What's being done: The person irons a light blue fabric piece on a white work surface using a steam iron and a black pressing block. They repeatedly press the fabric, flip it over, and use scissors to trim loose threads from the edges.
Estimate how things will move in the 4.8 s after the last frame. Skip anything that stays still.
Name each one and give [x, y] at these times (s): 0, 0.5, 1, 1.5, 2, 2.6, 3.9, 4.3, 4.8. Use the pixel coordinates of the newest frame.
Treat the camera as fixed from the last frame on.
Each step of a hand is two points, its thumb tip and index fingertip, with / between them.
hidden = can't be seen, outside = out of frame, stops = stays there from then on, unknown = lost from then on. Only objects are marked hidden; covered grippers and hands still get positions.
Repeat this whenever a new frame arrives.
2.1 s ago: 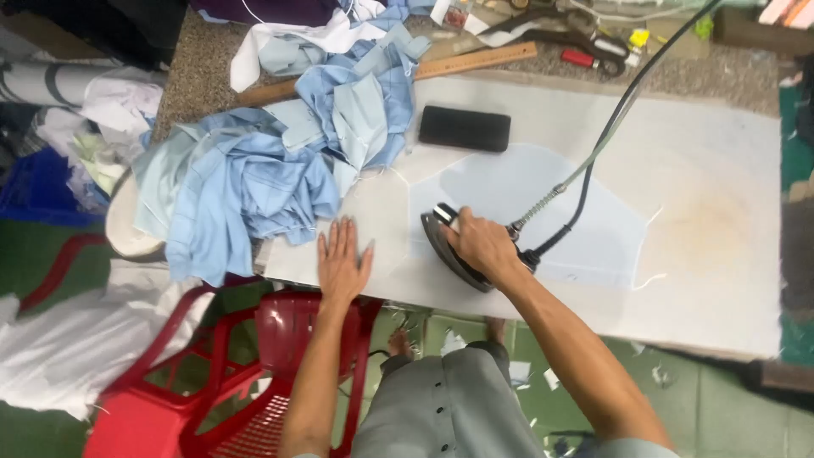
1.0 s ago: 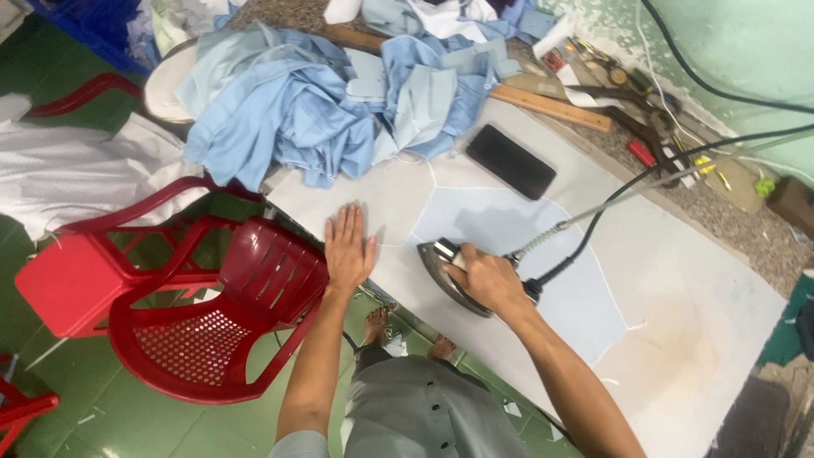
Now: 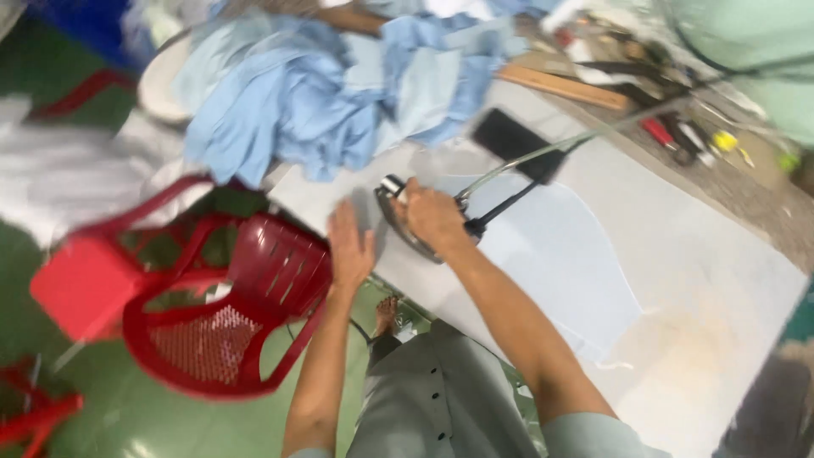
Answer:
steam iron: [420, 221] [555, 303] [640, 350] [621, 358] [634, 354] [632, 354] [630, 354] [639, 359] [638, 357]
black pressing block: [519, 145] [519, 145] [518, 148] [536, 307] [554, 307] [554, 307] [554, 307] [553, 309] [573, 281]
left hand: [372, 229]/[351, 201] [495, 217]/[490, 178] [521, 177]/[552, 145] [522, 333]/[563, 326] [542, 335]/[573, 317] [543, 335]/[570, 317] [543, 334]/[569, 315] [541, 334]/[569, 317] [560, 304]/[596, 287]
right hand: [393, 201]/[413, 198] [530, 286]/[543, 291] [673, 333]/[682, 342] [635, 336]/[641, 359] [656, 333]/[660, 355] [656, 332]/[658, 356] [655, 333]/[659, 356] [667, 336]/[665, 358] [664, 333]/[659, 357]

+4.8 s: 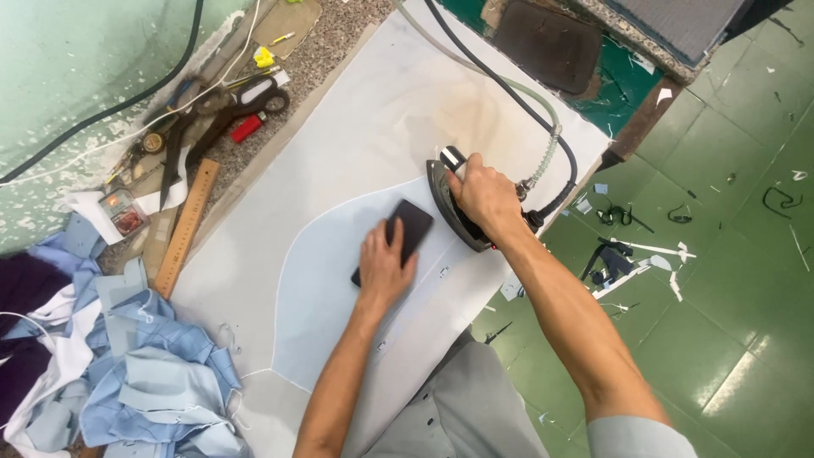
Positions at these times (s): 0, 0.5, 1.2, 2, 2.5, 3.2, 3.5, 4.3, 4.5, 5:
steam iron: [469, 202] [468, 183] [451, 233] [275, 391] [292, 332] [384, 201] [372, 194] [354, 290] [356, 288] [438, 193]
black pressing block: [392, 243] [369, 222] [336, 325] [335, 432] [319, 402] [314, 255] [314, 252] [296, 361] [298, 360] [366, 273]
left hand: [415, 255]/[400, 220] [392, 225]/[372, 197] [354, 312]/[321, 307] [357, 413]/[321, 422] [339, 384]/[305, 385] [334, 245]/[305, 232] [335, 244]/[306, 232] [294, 357]/[280, 348] [307, 343]/[278, 349] [394, 276]/[369, 249]
right hand: [447, 176]/[472, 178] [442, 160]/[469, 160] [431, 256]/[440, 230] [255, 433]/[260, 398] [254, 357]/[271, 331] [351, 202]/[370, 189] [337, 197]/[357, 182] [342, 329]/[341, 300] [334, 327]/[341, 297] [407, 196]/[420, 180]

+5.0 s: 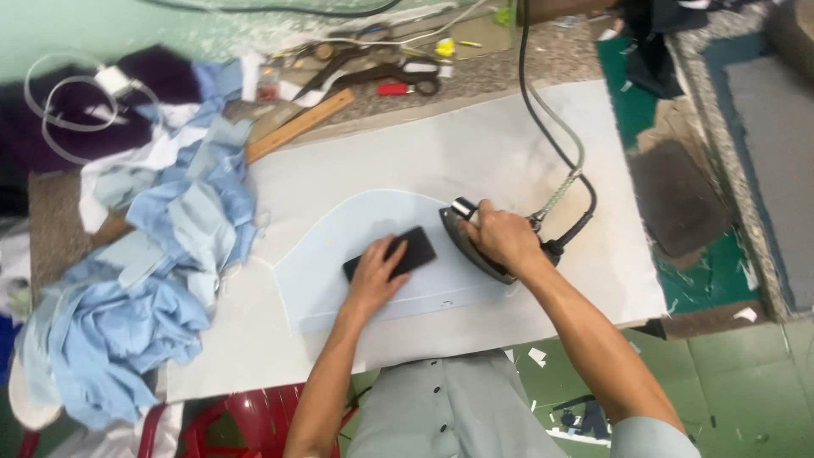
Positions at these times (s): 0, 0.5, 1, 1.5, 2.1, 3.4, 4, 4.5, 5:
steam iron: [490, 242] [582, 259] [544, 195] [470, 159] [475, 159] [479, 159] [546, 188] stops
black pressing block: [389, 257] [494, 186] [521, 115] stops
light blue fabric sleeve piece: [388, 257] [388, 257] [388, 257] [388, 257] [388, 257] [375, 264] [413, 259] [414, 257] [418, 254]
left hand: [408, 276]/[406, 241] [500, 208]/[502, 181] [415, 249]/[398, 223] [362, 291]/[335, 271] [319, 275]/[301, 252] [316, 294]/[311, 297] [452, 306]/[452, 296] [462, 304]/[463, 299] [460, 302]/[450, 288]
right hand: [464, 225]/[484, 222] [568, 232]/[589, 240] [526, 167]/[549, 166] [436, 138]/[459, 120] [423, 271]/[432, 241] [475, 152]/[484, 117] [548, 230]/[565, 187] [487, 248]/[467, 240] [526, 216]/[511, 203]

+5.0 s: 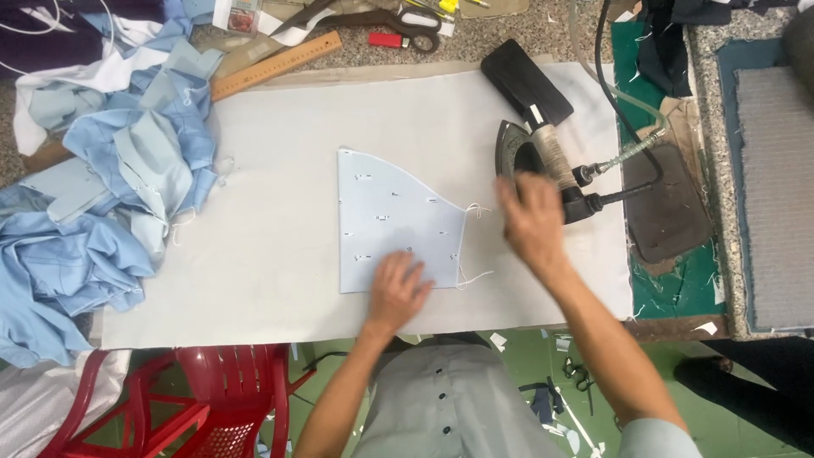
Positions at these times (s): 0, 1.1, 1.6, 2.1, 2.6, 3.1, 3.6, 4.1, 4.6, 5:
steam iron: [537, 172] [537, 172] [535, 173] [524, 239] [512, 267] [510, 267] [471, 251] [420, 234] [433, 234] [433, 238]
light blue fabric sleeve piece: [394, 225] [355, 219] [349, 232] stops
left hand: [431, 281]/[423, 265] [324, 251]/[310, 246] [325, 262]/[318, 259] [366, 216]/[353, 208] [378, 225]/[370, 209] [384, 229]/[382, 214] [359, 227]/[355, 199] [354, 220]/[342, 182] [493, 119]/[516, 84] [495, 125]/[513, 94]
right hand: [512, 199]/[500, 184] [401, 257]/[399, 230] [541, 154]/[561, 124] [518, 220]/[545, 210] [514, 241]/[538, 250] [514, 241]/[542, 238] [459, 225]/[490, 217] [402, 208]/[424, 215] [405, 205]/[428, 210] [403, 206]/[430, 211]

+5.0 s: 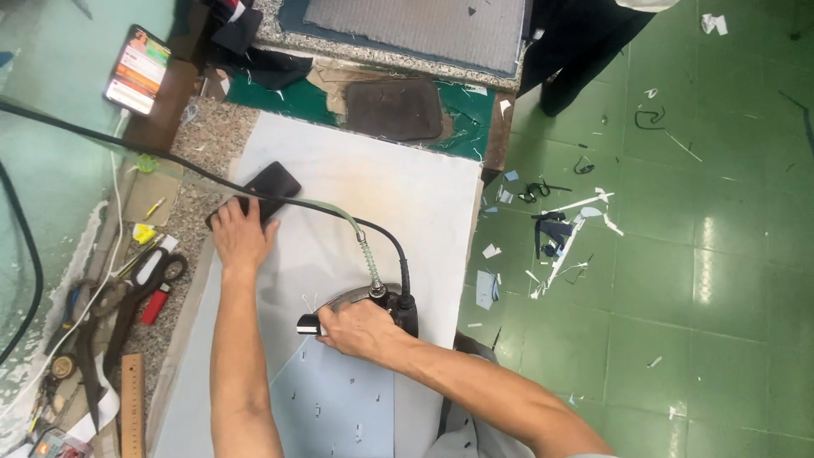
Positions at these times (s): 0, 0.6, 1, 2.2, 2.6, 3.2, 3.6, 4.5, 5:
steam iron: [360, 319] [361, 321] [360, 335] [362, 336] [361, 336] [361, 330] [346, 249] [359, 324] [372, 404]
black pressing block: [254, 198] [223, 324] [314, 412] [311, 414] [310, 413] [314, 403] [336, 336] outside outside
left hand: [277, 223]/[253, 200] [256, 335]/[215, 325] [344, 405]/[308, 410] [328, 398]/[290, 404] [327, 399]/[289, 406] [333, 391]/[292, 399] [350, 326]/[314, 338] outside [408, 428]/[380, 457]
right hand: [319, 342]/[333, 314] [322, 343]/[334, 324] [326, 351]/[333, 327] [325, 346]/[345, 322] [325, 344]/[344, 322] [324, 343]/[343, 323] [310, 261]/[323, 236] [349, 351]/[332, 327] [383, 444]/[365, 421]

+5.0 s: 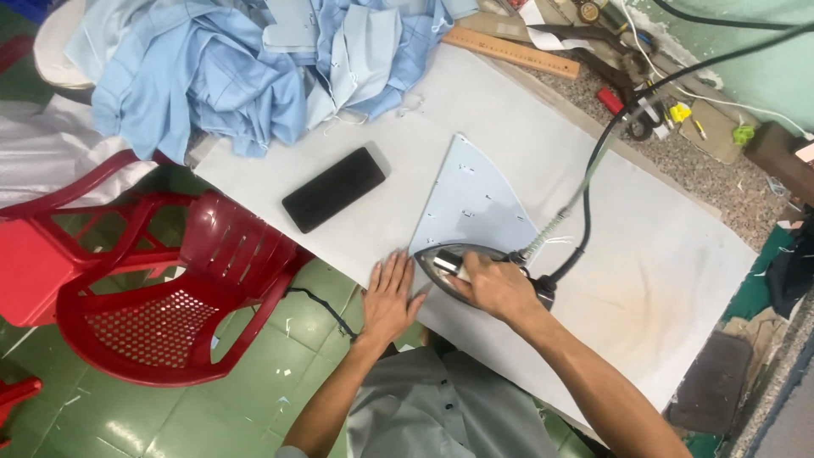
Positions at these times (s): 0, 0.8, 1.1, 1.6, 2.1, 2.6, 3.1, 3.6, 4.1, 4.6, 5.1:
steam iron: [478, 277] [435, 260] [437, 260] [431, 265] [431, 264] [434, 220] [443, 172] [447, 150] [450, 152] [458, 159] [462, 119]
black pressing block: [333, 190] [352, 162] [353, 162] [318, 297] [389, 321] [395, 280] [404, 242] [410, 225] [410, 226] [409, 227] [421, 201]
left hand: [428, 293]/[414, 259] [370, 186]/[359, 146] [368, 184]/[362, 144] [313, 301]/[306, 294] [408, 336]/[381, 314] [413, 292]/[398, 265] [422, 253]/[408, 226] [428, 236]/[412, 207] [431, 238]/[413, 208] [428, 240]/[413, 209] [435, 215]/[426, 181]
right hand: [452, 281]/[470, 267] [394, 266]/[414, 256] [397, 267]/[413, 257] [403, 266]/[407, 245] [397, 262]/[417, 252] [399, 213]/[421, 207] [412, 165]/[435, 160] [418, 142]/[440, 138] [420, 146]/[437, 138] [425, 150]/[445, 147] [431, 111]/[453, 106]

